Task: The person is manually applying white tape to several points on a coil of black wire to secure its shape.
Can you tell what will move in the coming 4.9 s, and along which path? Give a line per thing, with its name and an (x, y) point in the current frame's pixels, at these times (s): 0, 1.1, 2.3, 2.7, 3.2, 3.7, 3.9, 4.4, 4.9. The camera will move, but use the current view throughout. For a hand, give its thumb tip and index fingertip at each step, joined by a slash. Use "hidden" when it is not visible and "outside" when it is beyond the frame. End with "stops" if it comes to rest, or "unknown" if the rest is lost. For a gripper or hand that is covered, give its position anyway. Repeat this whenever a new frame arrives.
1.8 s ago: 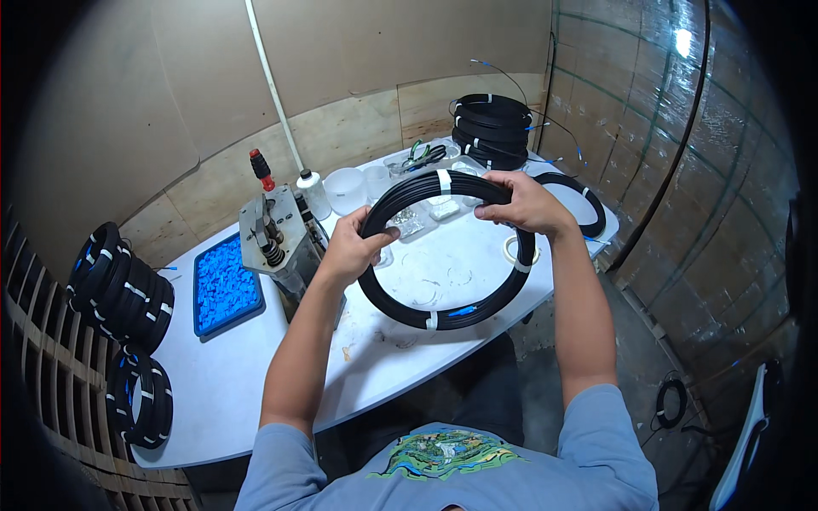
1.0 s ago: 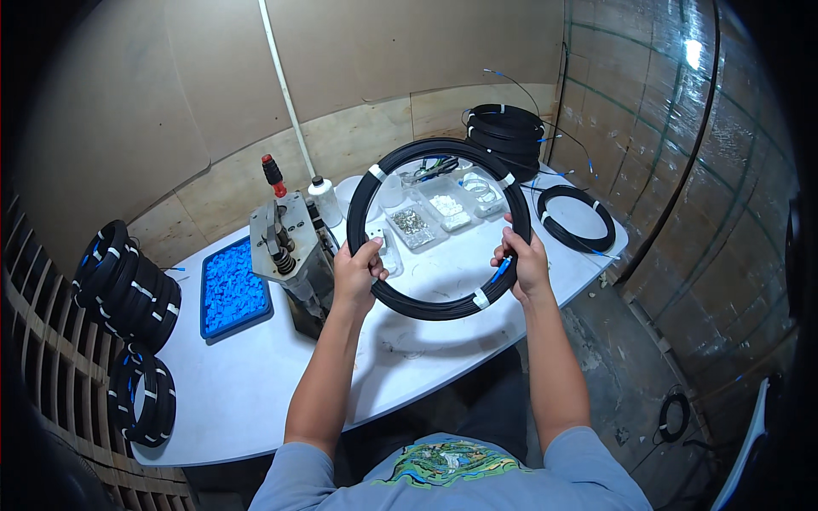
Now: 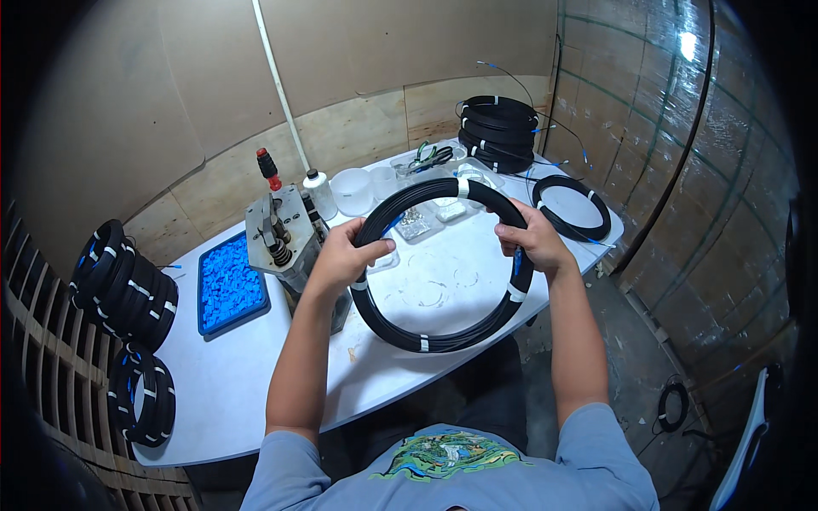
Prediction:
black wire coil with white tape bands: (442, 264) (430, 221) (456, 261) (435, 224) (442, 252) (445, 216) (444, 240) (439, 254) (438, 254)
left hand: (389, 245)/(382, 237) (375, 231)/(362, 244) (423, 235)/(411, 227) (364, 208)/(365, 221) (359, 219)/(371, 223) (370, 229)/(367, 255) (364, 219)/(370, 251) (357, 214)/(370, 241) (359, 209)/(371, 237)
right hand: (494, 229)/(490, 216) (497, 222)/(495, 218) (479, 230)/(479, 211) (517, 198)/(505, 193) (540, 200)/(517, 192) (511, 224)/(526, 240) (510, 222)/(510, 230) (495, 216)/(495, 223) (494, 219)/(500, 226)

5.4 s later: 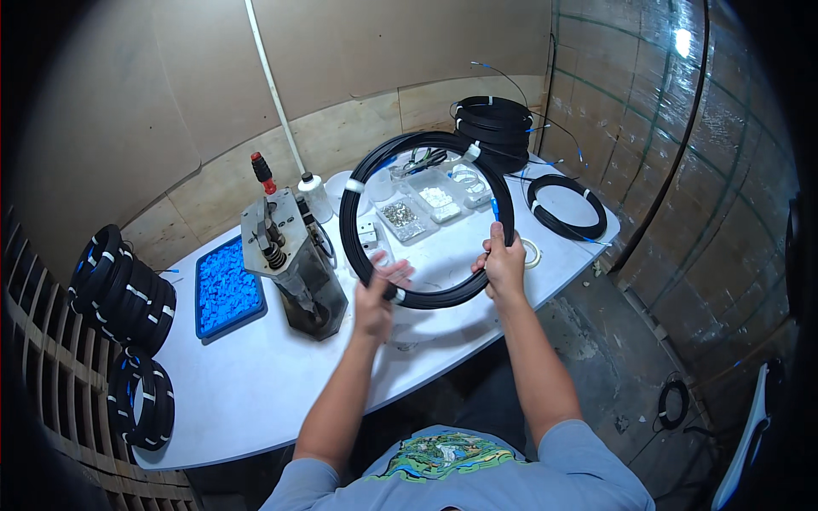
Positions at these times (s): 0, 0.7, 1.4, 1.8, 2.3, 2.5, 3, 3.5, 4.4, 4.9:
black wire coil with white tape bands: (427, 220) (422, 215) (428, 207) (430, 224) (431, 229) (436, 222) (437, 222) (444, 205) (433, 244) (438, 229)
left hand: (375, 262)/(382, 253) (376, 238)/(365, 238) (375, 238)/(369, 248) (365, 220)/(357, 225) (361, 241)/(363, 218) (375, 265)/(367, 232) (371, 247)/(366, 227) (395, 248)/(390, 244) (374, 232)/(366, 231) (367, 225)/(370, 223)
right hand: (493, 223)/(490, 235) (469, 250)/(478, 247) (467, 258)/(481, 253) (508, 226)/(501, 222) (497, 247)/(504, 250) (498, 247)/(506, 250) (498, 253)/(505, 252) (493, 255)/(503, 253) (494, 232)/(492, 218) (501, 237)/(505, 218)

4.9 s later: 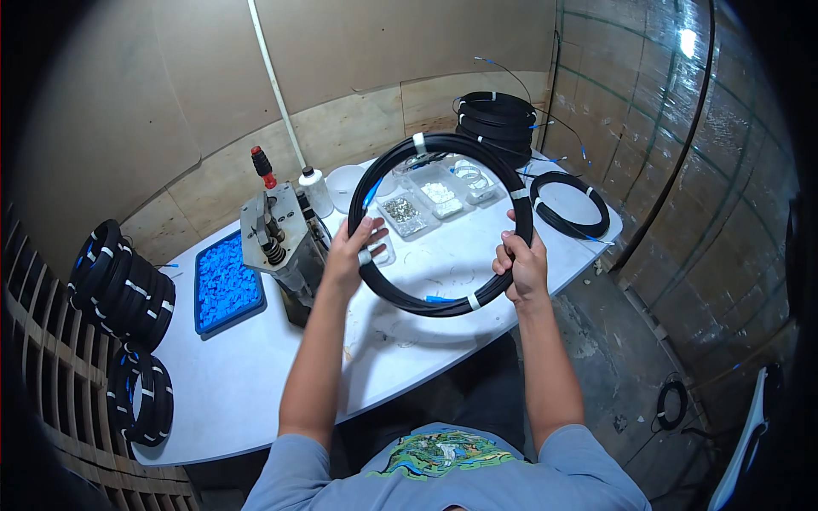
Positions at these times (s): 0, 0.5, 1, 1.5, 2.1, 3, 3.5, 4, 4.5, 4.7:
black wire coil with white tape bands: (440, 225) (428, 208) (426, 234) (427, 237) (444, 210) (432, 216) (429, 218) (430, 191) (435, 223) (428, 226)
left hand: (368, 220)/(371, 219) (378, 249)/(367, 253) (361, 232)/(358, 231) (370, 230)/(364, 233) (392, 245)/(383, 244) (373, 223)/(360, 217) (372, 210)/(358, 197) (391, 242)/(382, 249) (371, 228)/(358, 236) (360, 218)/(351, 224)
right hand: (504, 234)/(508, 215) (499, 246)/(492, 231) (503, 225)/(498, 230) (500, 229)/(495, 229) (501, 244)/(504, 241) (502, 227)/(503, 230) (495, 237)/(499, 239) (478, 248)/(482, 249) (515, 221)/(512, 218) (499, 233)/(499, 230)

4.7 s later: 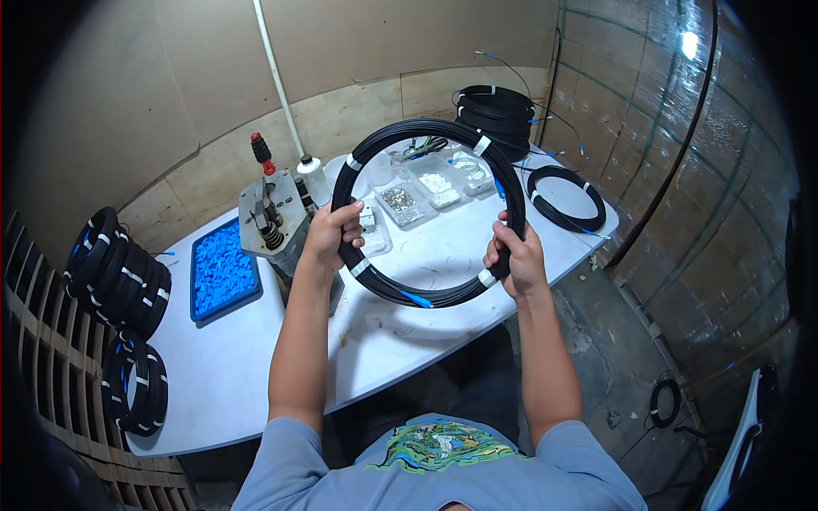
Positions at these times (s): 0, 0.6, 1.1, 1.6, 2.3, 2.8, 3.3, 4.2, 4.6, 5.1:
black wire coil with white tape bands: (428, 213) (430, 215) (444, 206) (443, 202) (438, 223) (443, 226) (441, 226) (433, 200) (424, 240) (438, 239)
left hand: (361, 204)/(351, 210) (359, 223)/(362, 200) (385, 243)/(374, 221) (388, 239)/(376, 223) (372, 225)/(367, 218) (373, 225)/(367, 216) (367, 228)/(365, 212) (378, 236)/(368, 231) (364, 223)/(360, 213) (338, 200)/(368, 215)
right hand: (498, 222)/(498, 219) (501, 230)/(504, 228) (506, 235)/(513, 232) (503, 244)/(510, 238) (503, 207)/(502, 198) (510, 209)/(508, 200) (510, 213)/(510, 208) (502, 227)/(504, 220) (500, 210)/(496, 202) (539, 209)/(509, 187)

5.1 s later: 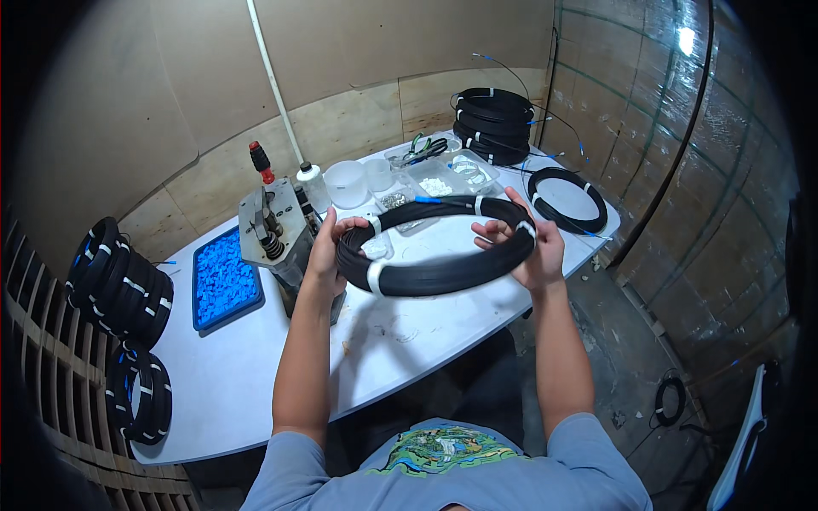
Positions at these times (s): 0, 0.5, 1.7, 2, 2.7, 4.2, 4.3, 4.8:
black wire coil with white tape bands: (436, 245) (430, 215) (435, 228) (441, 251) (421, 221) (430, 242) (429, 230) (426, 216)
left hand: (334, 208)/(365, 223) (368, 245)/(364, 254) (373, 232)/(368, 235) (398, 236)/(386, 226) (358, 219)/(353, 234) (377, 240)/(371, 231) (372, 236)/(362, 234) (363, 230)/(356, 232)
right hand: (538, 212)/(507, 191) (502, 222)/(503, 234) (500, 231)/(501, 215) (498, 218)/(492, 197) (483, 207)/(485, 208) (489, 210)/(488, 201) (500, 214)/(495, 210) (502, 216)/(497, 224)

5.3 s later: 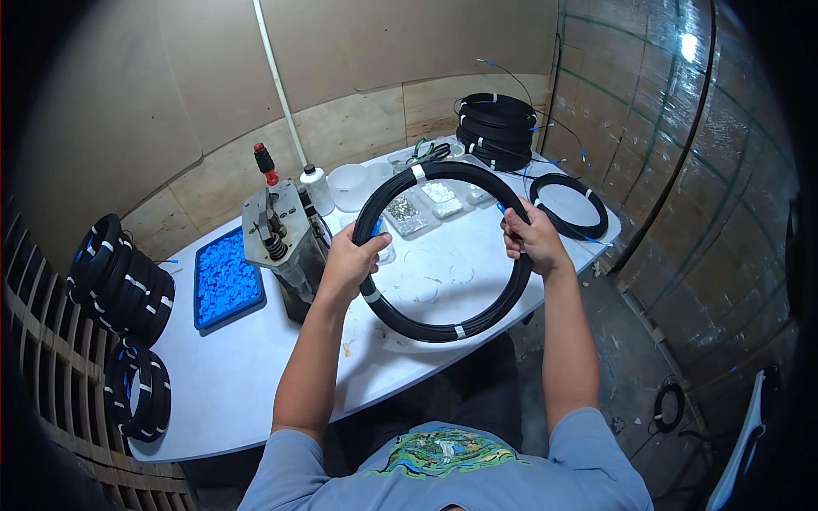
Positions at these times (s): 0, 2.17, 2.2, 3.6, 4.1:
black wire coil with white tape bands: (442, 252) (423, 215) (423, 217) (426, 210) (438, 203)
left hand: (390, 239)/(379, 238) (352, 213)/(349, 233) (352, 214)/(348, 234) (335, 210)/(338, 201) (387, 237)/(380, 237)
right hand: (509, 207)/(505, 214) (495, 201)/(494, 204) (493, 204)/(493, 205) (488, 224)/(496, 211) (492, 244)/(497, 228)

